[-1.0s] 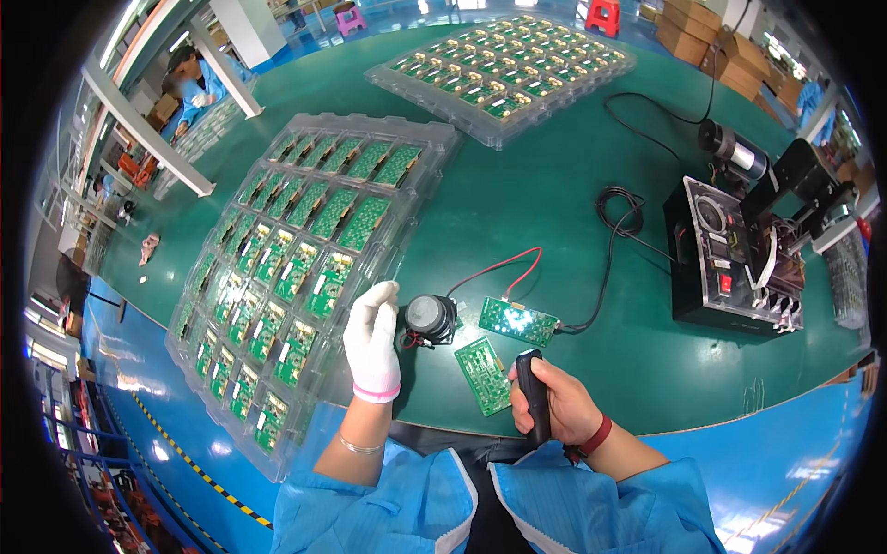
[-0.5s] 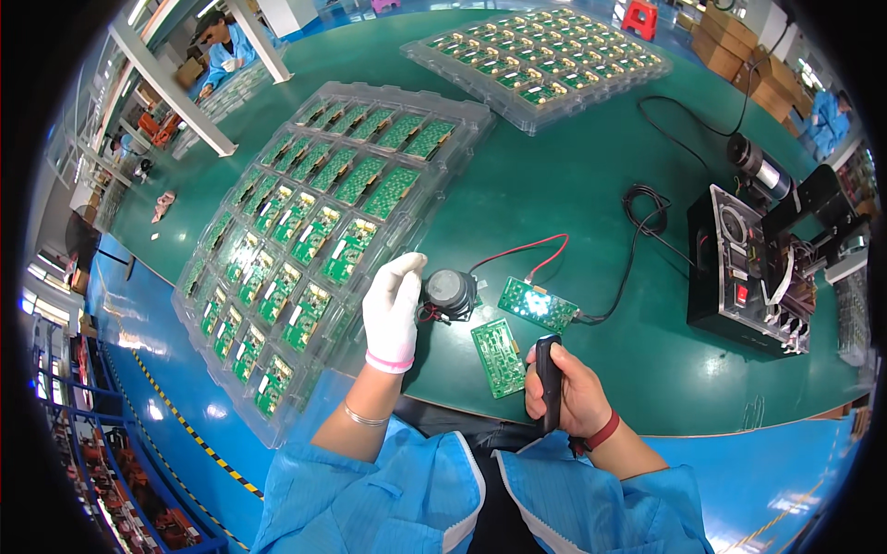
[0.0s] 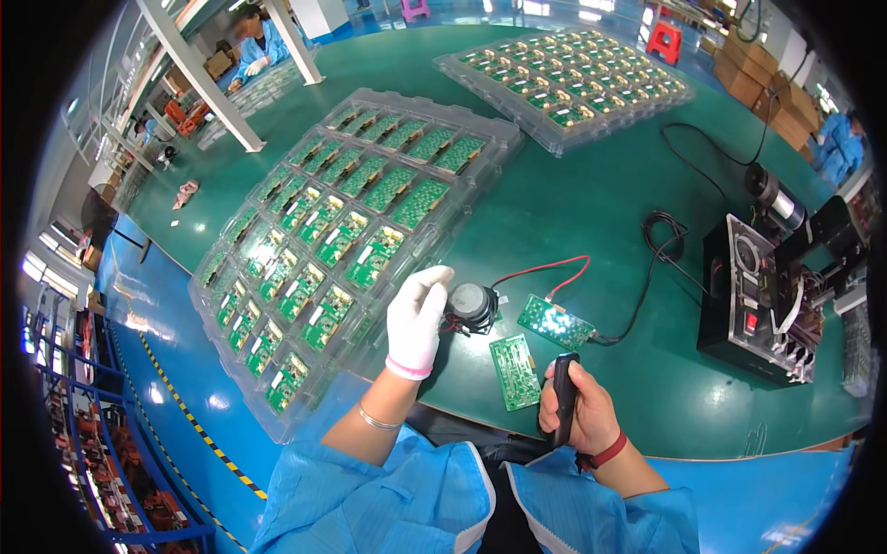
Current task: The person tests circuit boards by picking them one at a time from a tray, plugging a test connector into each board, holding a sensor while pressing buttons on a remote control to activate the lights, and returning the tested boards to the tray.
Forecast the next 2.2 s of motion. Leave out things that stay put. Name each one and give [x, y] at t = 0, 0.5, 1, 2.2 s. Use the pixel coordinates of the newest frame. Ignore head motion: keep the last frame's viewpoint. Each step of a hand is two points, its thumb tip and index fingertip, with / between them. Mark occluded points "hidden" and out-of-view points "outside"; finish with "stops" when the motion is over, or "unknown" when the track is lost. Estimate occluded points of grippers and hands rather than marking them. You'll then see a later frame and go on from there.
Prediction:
right hand: [575, 365]/[549, 374] [578, 357]/[553, 355] [569, 371]/[555, 346] [554, 385]/[532, 368]

